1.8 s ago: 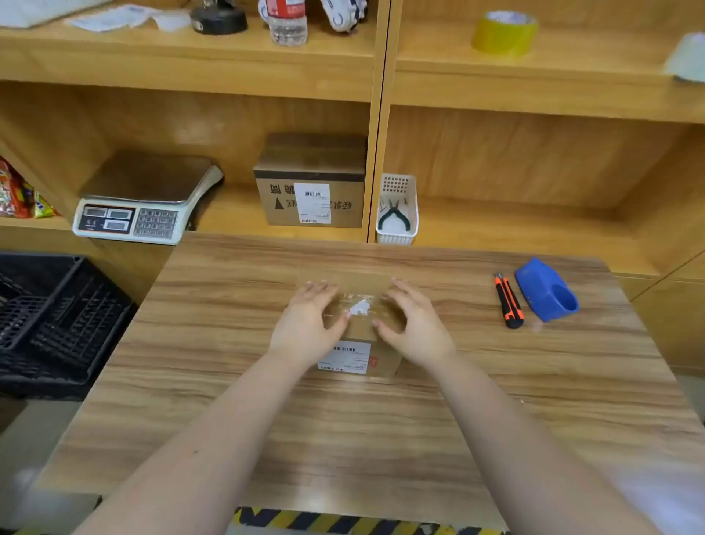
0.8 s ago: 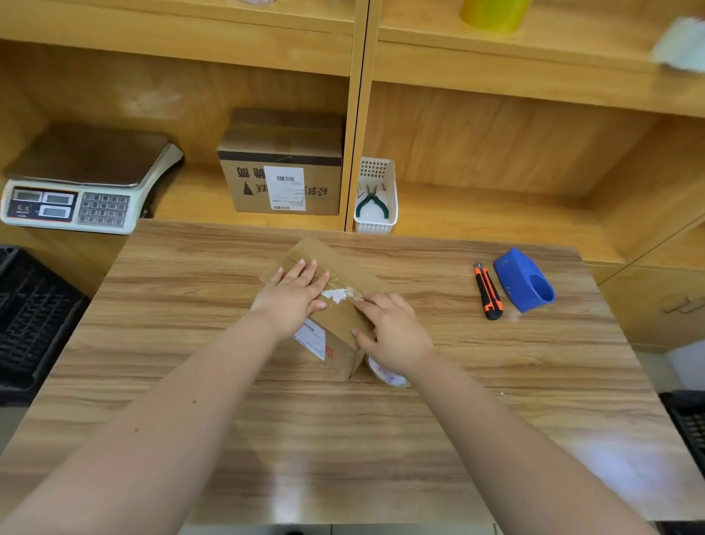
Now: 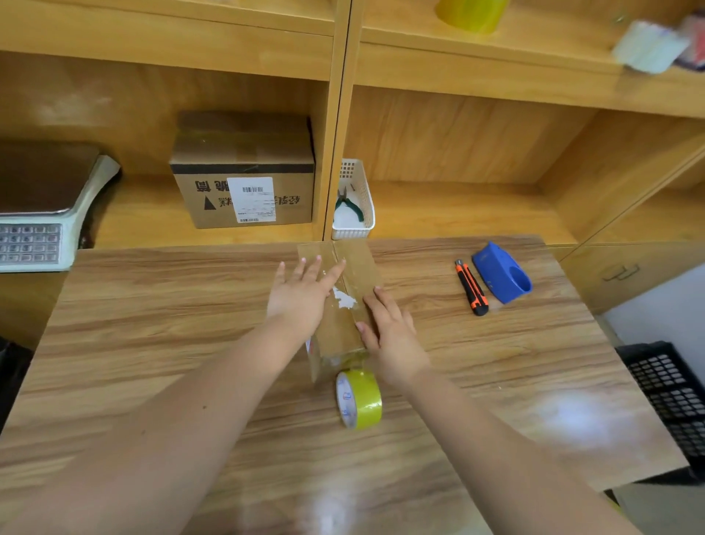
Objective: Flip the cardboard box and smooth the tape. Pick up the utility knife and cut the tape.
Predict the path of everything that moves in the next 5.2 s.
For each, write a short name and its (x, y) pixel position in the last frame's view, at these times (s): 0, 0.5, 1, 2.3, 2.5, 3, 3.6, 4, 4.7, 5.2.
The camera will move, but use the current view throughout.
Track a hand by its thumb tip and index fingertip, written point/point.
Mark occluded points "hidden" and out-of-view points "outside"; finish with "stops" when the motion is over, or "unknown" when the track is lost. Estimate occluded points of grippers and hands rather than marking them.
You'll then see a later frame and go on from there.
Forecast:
small taped cardboard box: (339, 309) (361, 294) (368, 291) (366, 330) stops
yellow tape roll: (359, 398) (359, 398) (359, 398) (359, 398) (365, 404) (385, 423) (382, 431) (381, 442) (379, 444) (371, 444)
orange and black utility knife: (471, 287) (471, 287) (468, 282) (437, 323) (439, 343) (441, 369) (436, 379) (432, 376) (419, 382) (423, 380)
left hand: (309, 292)/(342, 254) (372, 299)/(358, 274) (372, 305)/(358, 280) (312, 418)/(318, 389) (356, 413)/(353, 395) (376, 414)/(382, 409) (377, 429)/(378, 413) (377, 438)/(377, 418) (373, 439)/(375, 419) (366, 440)/(367, 418)
right hand: (361, 322)/(365, 297) (462, 298)/(457, 283) (468, 300)/(485, 295) (444, 363)/(431, 337) (449, 377)/(437, 354) (456, 390)/(450, 382) (443, 394)/(457, 388) (432, 390)/(462, 387) (419, 395)/(451, 377) (423, 388)/(458, 375)

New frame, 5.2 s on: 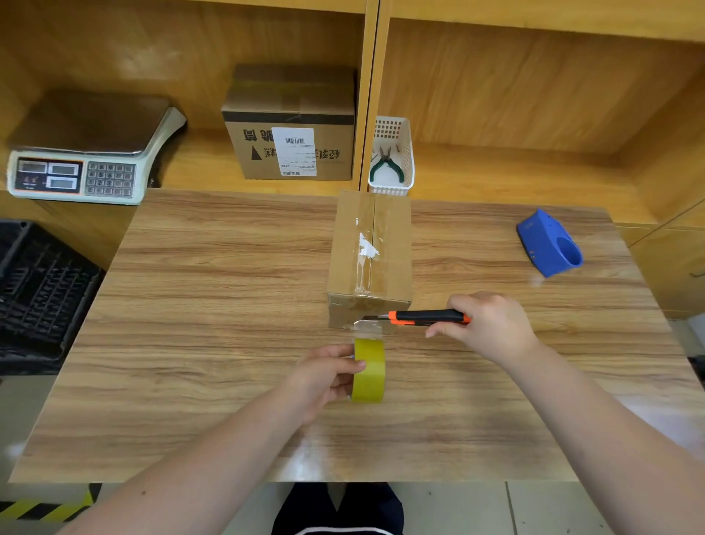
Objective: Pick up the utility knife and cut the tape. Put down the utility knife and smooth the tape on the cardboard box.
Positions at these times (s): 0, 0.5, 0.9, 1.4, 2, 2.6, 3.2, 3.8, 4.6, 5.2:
yellow tape roll: (368, 371) (365, 370) (361, 370) (364, 372) (333, 369) (328, 382) stops
orange and black utility knife: (425, 318) (421, 320) (408, 321) (426, 329) (436, 377) (413, 415) (401, 423) stops
left hand: (366, 369)/(370, 350) (361, 369)/(365, 352) (359, 368)/(363, 351) (361, 372)/(366, 355) (337, 387)/(345, 373) (331, 409)/(342, 390) (367, 289)/(372, 255) (368, 301)/(373, 258) (370, 303)/(373, 259) (352, 306)/(372, 256)
right hand: (426, 328)/(467, 324) (421, 329)/(464, 325) (408, 332)/(449, 328) (427, 341)/(469, 339) (449, 377)/(461, 383) (428, 406)/(439, 429) (366, 309)/(380, 258) (374, 309)/(382, 266) (370, 308)/(381, 266) (389, 312)/(381, 257)

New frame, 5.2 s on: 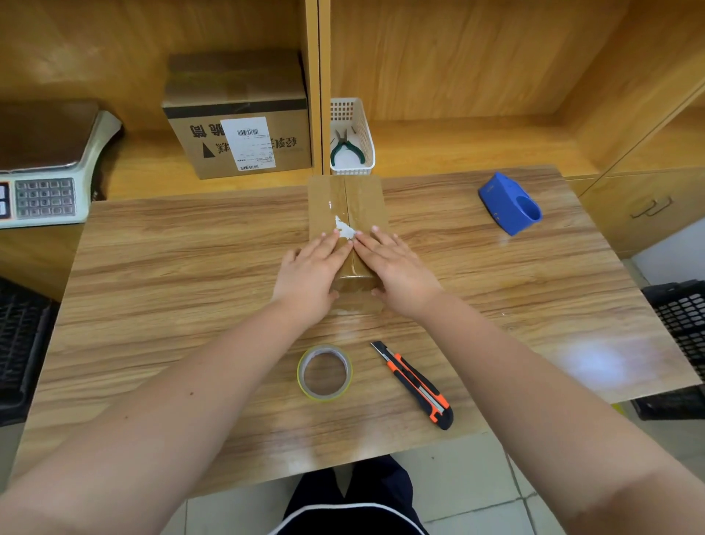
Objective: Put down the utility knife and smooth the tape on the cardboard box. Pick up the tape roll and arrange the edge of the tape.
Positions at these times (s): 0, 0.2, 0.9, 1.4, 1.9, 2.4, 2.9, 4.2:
yellow tape roll: (324, 372) (324, 372) (324, 369) (331, 349) (337, 316) (326, 255) (334, 185) outside
left hand: (337, 289)/(349, 237) (334, 291)/(342, 250) (352, 390)/(341, 387) (348, 355)/(337, 347) (347, 303)/(331, 303) (347, 239)/(306, 202) (368, 172)/(331, 134) outside
right hand: (373, 289)/(358, 236) (372, 296)/(369, 254) (346, 395)/(342, 371) (348, 348)/(346, 336) (342, 275)/(346, 283) (332, 204)/(331, 213) (334, 117)/(329, 131) outside

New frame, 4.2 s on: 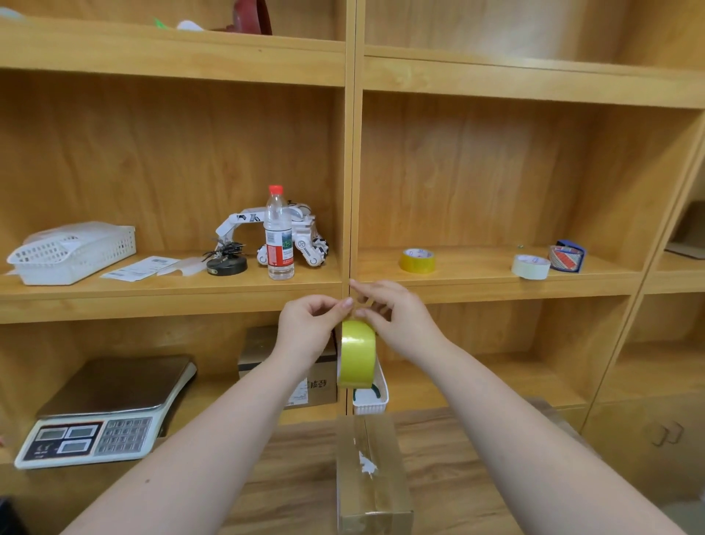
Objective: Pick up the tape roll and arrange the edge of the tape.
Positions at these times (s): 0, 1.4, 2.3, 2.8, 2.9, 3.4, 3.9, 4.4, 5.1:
yellow tape roll: (356, 353) (364, 338) (366, 296) (377, 308) (375, 311) (376, 317) (372, 317) (373, 293) (388, 301)
left hand: (354, 302)/(353, 312) (353, 289)/(356, 295) (349, 259)/(346, 240) (369, 264)/(366, 244) (375, 266)/(374, 259) (382, 271)/(368, 262) (380, 288)/(372, 272) (379, 287)/(360, 249) (386, 287)/(388, 273)
right hand: (360, 312)/(349, 282) (368, 294)/(366, 282) (362, 252)/(360, 256) (384, 258)/(385, 261) (385, 261)/(385, 265) (382, 263)/(382, 267) (382, 272)/(387, 279) (384, 271)/(405, 277) (397, 287)/(404, 300)

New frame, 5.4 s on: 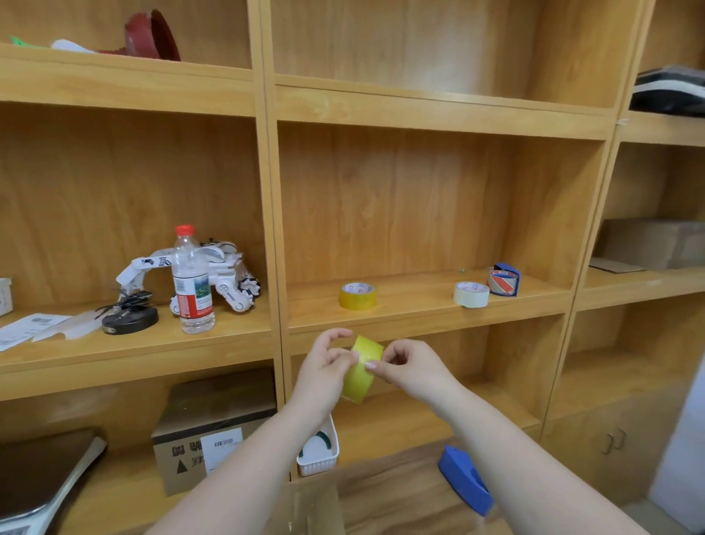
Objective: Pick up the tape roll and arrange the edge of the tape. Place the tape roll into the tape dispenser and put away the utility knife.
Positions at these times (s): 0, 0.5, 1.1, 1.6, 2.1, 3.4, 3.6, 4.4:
yellow tape roll: (360, 368) (473, 385) (531, 429) (512, 449) (517, 463) (511, 468) stops
left hand: (354, 353)/(356, 336) (481, 387)/(479, 368) (545, 457)/(520, 404) (519, 468)/(497, 425) (513, 482)/(501, 440) outside/(467, 523) outside outside
right hand: (364, 365)/(382, 368) (480, 403)/(469, 374) (544, 456)/(541, 435) (522, 467)/(522, 433) (524, 480)/(529, 449) outside/(484, 530) outside outside

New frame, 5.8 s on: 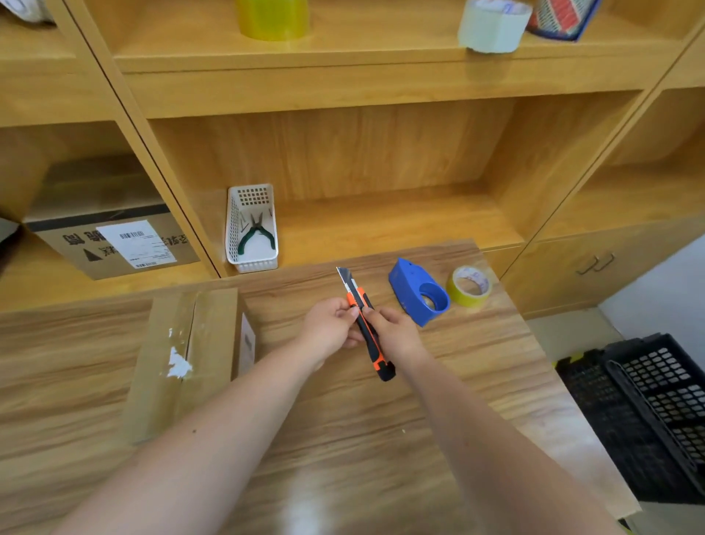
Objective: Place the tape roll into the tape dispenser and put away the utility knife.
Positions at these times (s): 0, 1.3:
orange and black utility knife: (368, 327) (374, 309)
left hand: (352, 310)/(359, 315) (373, 296)/(367, 290)
right hand: (365, 309)/(364, 327) (372, 326)/(381, 307)

